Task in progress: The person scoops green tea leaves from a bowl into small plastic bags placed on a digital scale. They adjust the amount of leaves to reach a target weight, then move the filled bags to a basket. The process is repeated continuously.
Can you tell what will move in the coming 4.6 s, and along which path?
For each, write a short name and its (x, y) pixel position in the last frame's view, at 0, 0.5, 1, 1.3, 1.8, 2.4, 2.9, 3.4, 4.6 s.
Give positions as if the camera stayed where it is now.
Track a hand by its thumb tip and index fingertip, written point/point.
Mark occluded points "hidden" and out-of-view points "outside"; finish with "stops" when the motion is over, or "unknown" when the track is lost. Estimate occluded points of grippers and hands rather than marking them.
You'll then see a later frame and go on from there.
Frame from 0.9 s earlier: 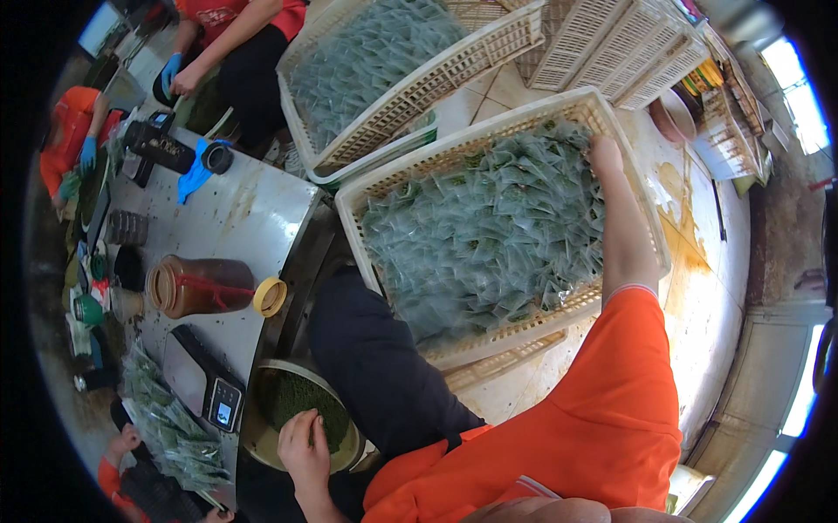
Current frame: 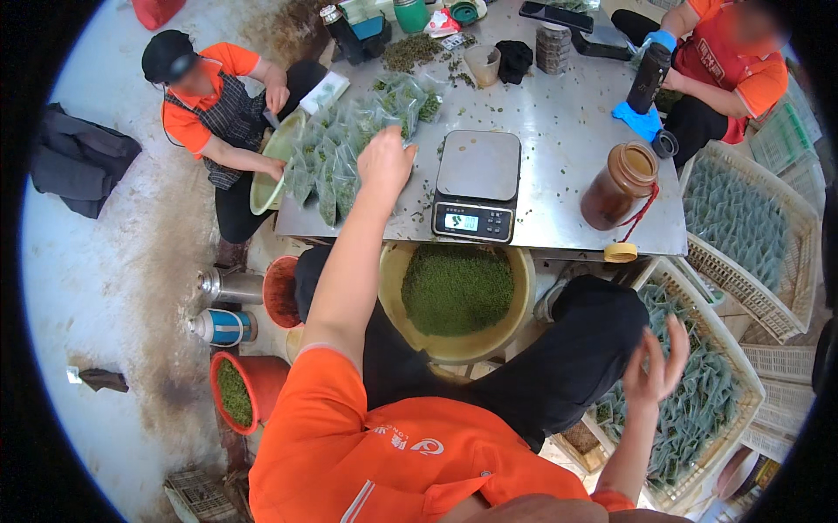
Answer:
small clear plastic bag of green tea leaves: (390, 123) (463, 147) (478, 169) stops
pinch of loose green tea leaves: hidden hidden hidden hidden hidden (438, 234) (456, 281) hidden hidden
left hand: (408, 149)/(397, 139) (434, 163)/(451, 151) (436, 285)/(439, 267) (442, 262)/(445, 246) (463, 203)/(460, 197) (434, 234)/(441, 226) (445, 282)/(449, 274) (455, 228)/(449, 219) (448, 238)/(447, 222)
right hand: (651, 342)/(651, 331) (527, 186)/(526, 176) (528, 180)/(525, 170) (528, 179)/(525, 169) (527, 179)/(524, 171) (502, 210)/(495, 196) (474, 280)/(466, 271) (493, 289)/(486, 286) (497, 230)/(500, 222)

